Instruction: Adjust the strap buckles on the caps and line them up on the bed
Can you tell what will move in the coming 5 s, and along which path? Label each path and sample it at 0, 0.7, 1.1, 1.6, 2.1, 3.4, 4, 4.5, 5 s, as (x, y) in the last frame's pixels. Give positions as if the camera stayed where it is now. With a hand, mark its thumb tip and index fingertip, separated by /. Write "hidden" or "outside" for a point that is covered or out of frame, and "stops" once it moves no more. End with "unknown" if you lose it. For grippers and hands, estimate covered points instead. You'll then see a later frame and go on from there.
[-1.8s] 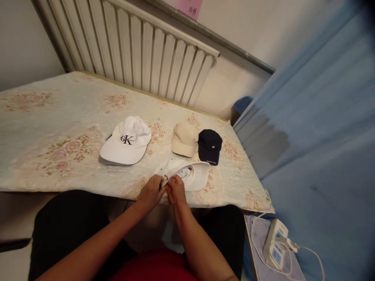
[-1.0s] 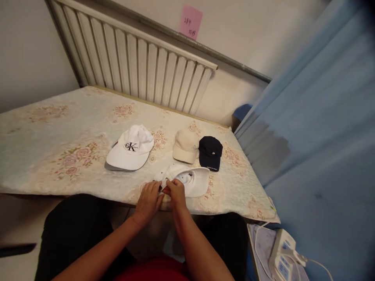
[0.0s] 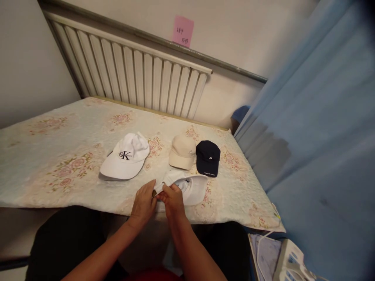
white cap with navy polo logo: (183, 187) (183, 187) (185, 186) (181, 185) (179, 181) (166, 173) (166, 174) stops
left hand: (153, 194)/(156, 181) (151, 195)/(156, 182) (156, 192)/(159, 178) (152, 195)/(156, 182) (157, 196)/(161, 181) (149, 177)/(150, 164) (154, 177)/(155, 166) (156, 177)/(160, 166) (155, 178)/(157, 166)
right hand: (163, 185)/(163, 186) (165, 182)/(165, 181) (166, 182)/(167, 184) (175, 177)/(174, 177) (180, 177)/(179, 175) (181, 177)/(180, 171) (180, 179)/(180, 172) stops

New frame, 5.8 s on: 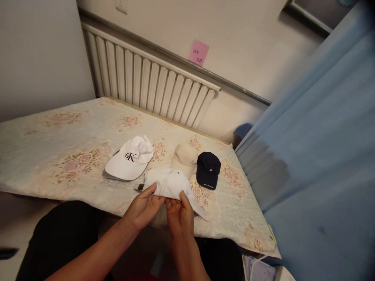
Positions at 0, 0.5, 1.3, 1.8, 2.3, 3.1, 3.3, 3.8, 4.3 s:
left hand: (158, 183)/(162, 173) (156, 182)/(159, 172) (155, 183)/(158, 174) (154, 184)/(157, 174) (161, 189)/(166, 180) (152, 183)/(153, 173) (154, 183)/(155, 173) (158, 186)/(159, 175) (159, 186)/(160, 179)

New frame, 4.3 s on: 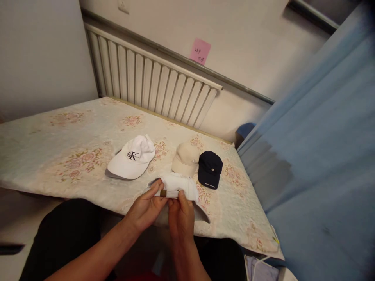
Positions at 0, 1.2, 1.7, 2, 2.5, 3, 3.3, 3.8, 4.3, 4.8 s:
white cap with navy polo logo: (176, 186) (178, 173) (180, 173) (178, 173) (174, 172) (180, 179) (181, 181) (175, 177) (175, 181) (176, 182)
left hand: (161, 185)/(162, 178) (152, 179)/(159, 171) (155, 179)/(161, 172) (152, 178)/(158, 169) (146, 173)/(153, 164) (164, 184)/(169, 174) (163, 183)/(168, 173) (162, 179)/(167, 168) (162, 181)/(167, 172) (161, 182)/(165, 174)
right hand: (181, 188)/(180, 178) (187, 182)/(189, 175) (193, 185)/(193, 179) (190, 185)/(188, 179) (192, 185)/(190, 180) (183, 190)/(183, 181) (192, 190)/(187, 184) (193, 188)/(189, 182) (188, 189)/(189, 178) (189, 190)/(195, 179)

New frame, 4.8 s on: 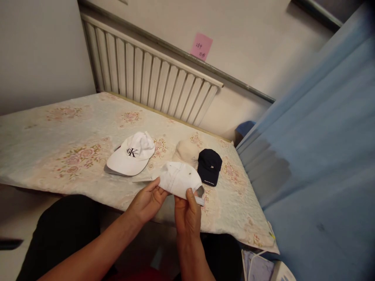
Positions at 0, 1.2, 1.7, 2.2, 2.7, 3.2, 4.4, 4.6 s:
left hand: (161, 178)/(165, 171) (155, 177)/(160, 169) (160, 181)/(162, 172) (158, 181)/(157, 168) (163, 185)/(164, 172) (164, 186)/(165, 171) (150, 177)/(158, 170) (150, 177)/(159, 171)
right hand: (190, 187)/(195, 176) (185, 188)/(188, 178) (184, 190)/(189, 179) (187, 189)/(190, 180) (182, 190)/(188, 182) stops

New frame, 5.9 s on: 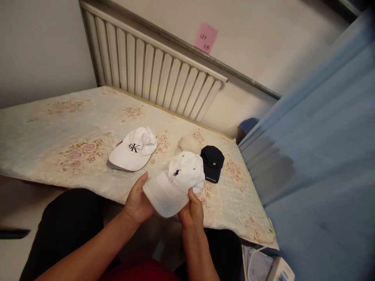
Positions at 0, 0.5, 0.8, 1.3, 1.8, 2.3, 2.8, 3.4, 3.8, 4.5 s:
white cap with navy polo logo: (175, 182) (175, 184) (174, 185) (171, 192) (170, 189) (169, 190) (167, 192) (167, 186) (167, 186) (164, 186)
left hand: (151, 174)/(165, 172) (155, 178)/(167, 175) (152, 176)/(164, 173) (158, 181)/(172, 181) (160, 179)/(173, 181) (158, 178)/(172, 181) (157, 178)/(170, 181) (161, 178)/(167, 176) (159, 177)/(166, 176) (157, 173)/(167, 176)
right hand: (189, 185)/(186, 181) (190, 187)/(183, 181) (189, 186)/(183, 181) (188, 187)/(179, 182) (184, 193)/(181, 188) (184, 197)/(181, 188) (184, 198)/(179, 190) (183, 188)/(179, 186) stops

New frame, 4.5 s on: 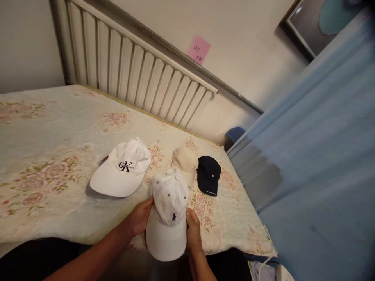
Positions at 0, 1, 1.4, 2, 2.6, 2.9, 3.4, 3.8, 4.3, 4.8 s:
left hand: (159, 197)/(171, 199) (160, 199)/(171, 199) (159, 198)/(170, 198) (158, 199)/(169, 198) (157, 198)/(167, 195) (157, 199)/(168, 196) (157, 199)/(167, 194) (157, 199)/(167, 196) (158, 200)/(164, 197) (156, 195)/(166, 192)

